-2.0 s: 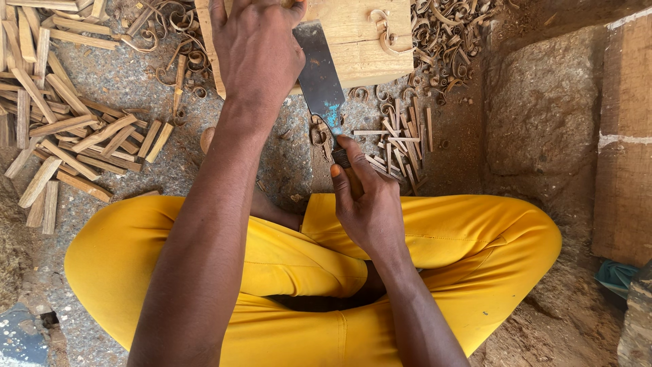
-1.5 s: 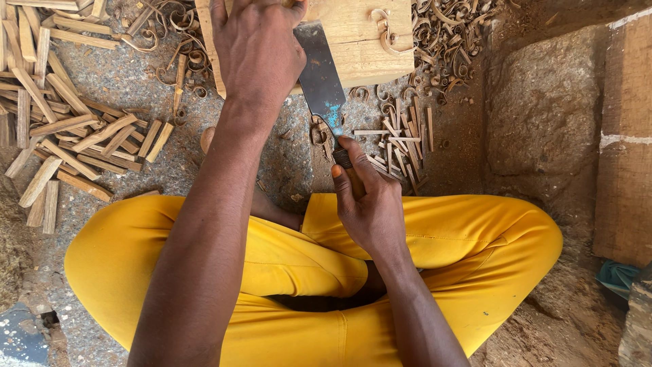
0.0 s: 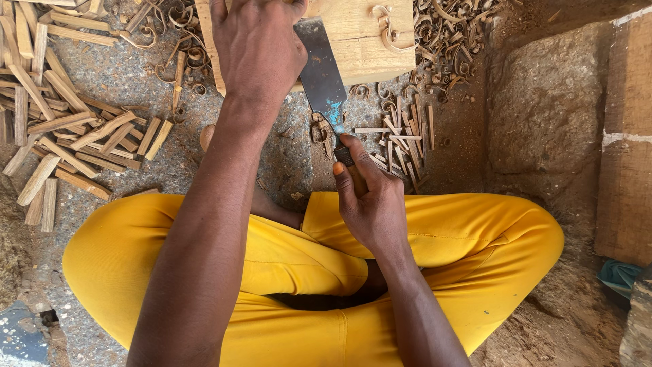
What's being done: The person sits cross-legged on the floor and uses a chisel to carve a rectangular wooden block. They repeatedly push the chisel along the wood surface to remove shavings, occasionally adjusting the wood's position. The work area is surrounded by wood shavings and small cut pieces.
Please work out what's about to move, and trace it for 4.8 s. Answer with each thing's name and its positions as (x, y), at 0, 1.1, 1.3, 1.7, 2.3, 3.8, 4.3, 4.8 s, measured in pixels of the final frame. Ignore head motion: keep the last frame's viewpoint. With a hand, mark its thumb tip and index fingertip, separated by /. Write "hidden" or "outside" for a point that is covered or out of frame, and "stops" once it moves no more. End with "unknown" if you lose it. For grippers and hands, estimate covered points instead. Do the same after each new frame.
wide chisel with wooden handle: (333, 111) (323, 112) (319, 103) (306, 52) (356, 83) (333, 107) (333, 106) (329, 99)
left hand: (287, 29)/(295, 0) (374, 106)/(381, 118) (371, 86)/(381, 100) (366, 24)/(361, 47) (257, 0)/outside (292, 7)/(286, 3) (292, 2)/outside (279, 9)/outside
right hand: (337, 167)/(346, 136) (331, 166)/(337, 148) (323, 157)/(334, 126) (302, 107)/(312, 75) (347, 144)/(366, 111) (335, 163)/(345, 131) (336, 161)/(344, 131) (332, 153)/(339, 120)

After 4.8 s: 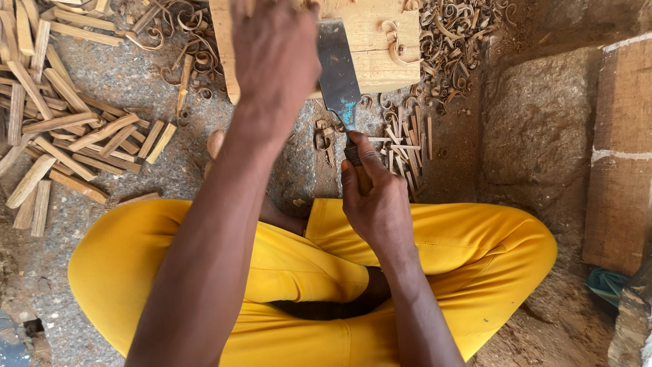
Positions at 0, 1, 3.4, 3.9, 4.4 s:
wide chisel with wooden handle: (346, 110) (331, 57) (345, 114) (340, 115) (324, 67)
left hand: (298, 19)/outside (304, 53)/(318, 4) (292, 28)/outside (332, 93)/(328, 86) (323, 45)/(319, 38)
right hand: (347, 163)/(355, 131) (327, 121)/(341, 91) (346, 169)/(353, 137) (344, 170)/(353, 139) (325, 124)/(336, 93)

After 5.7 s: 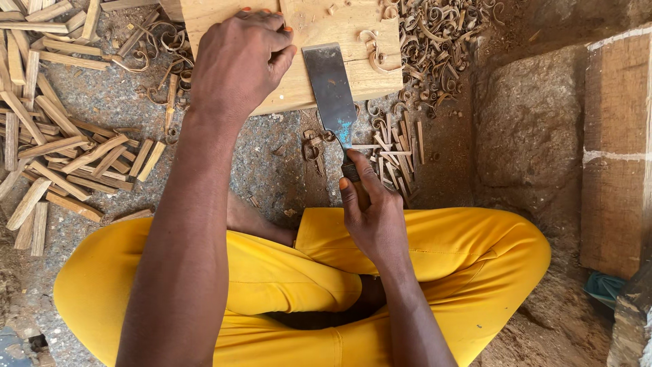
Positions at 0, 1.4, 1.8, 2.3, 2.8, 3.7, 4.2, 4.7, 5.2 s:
wide chisel with wooden handle: (342, 129) (328, 127) (332, 125) (337, 122) (321, 125) (341, 86) (341, 128) (333, 124) (331, 125)
left hand: (290, 49)/(287, 37) (282, 48)/(294, 31) (286, 46)/(295, 32) (284, 46)/(290, 25) (378, 123)/(388, 134) (256, 20)/(281, 3) (277, 53)/(294, 27) (289, 57)/(293, 30) (283, 56)/(291, 32)
right hand: (343, 181)/(352, 152) (333, 184)/(341, 154) (338, 177)/(344, 154) (346, 167)/(352, 144) (328, 180)/(335, 161) (332, 155)/(350, 116) (344, 183)/(352, 152) (338, 180)/(344, 150) (336, 179)/(342, 151)

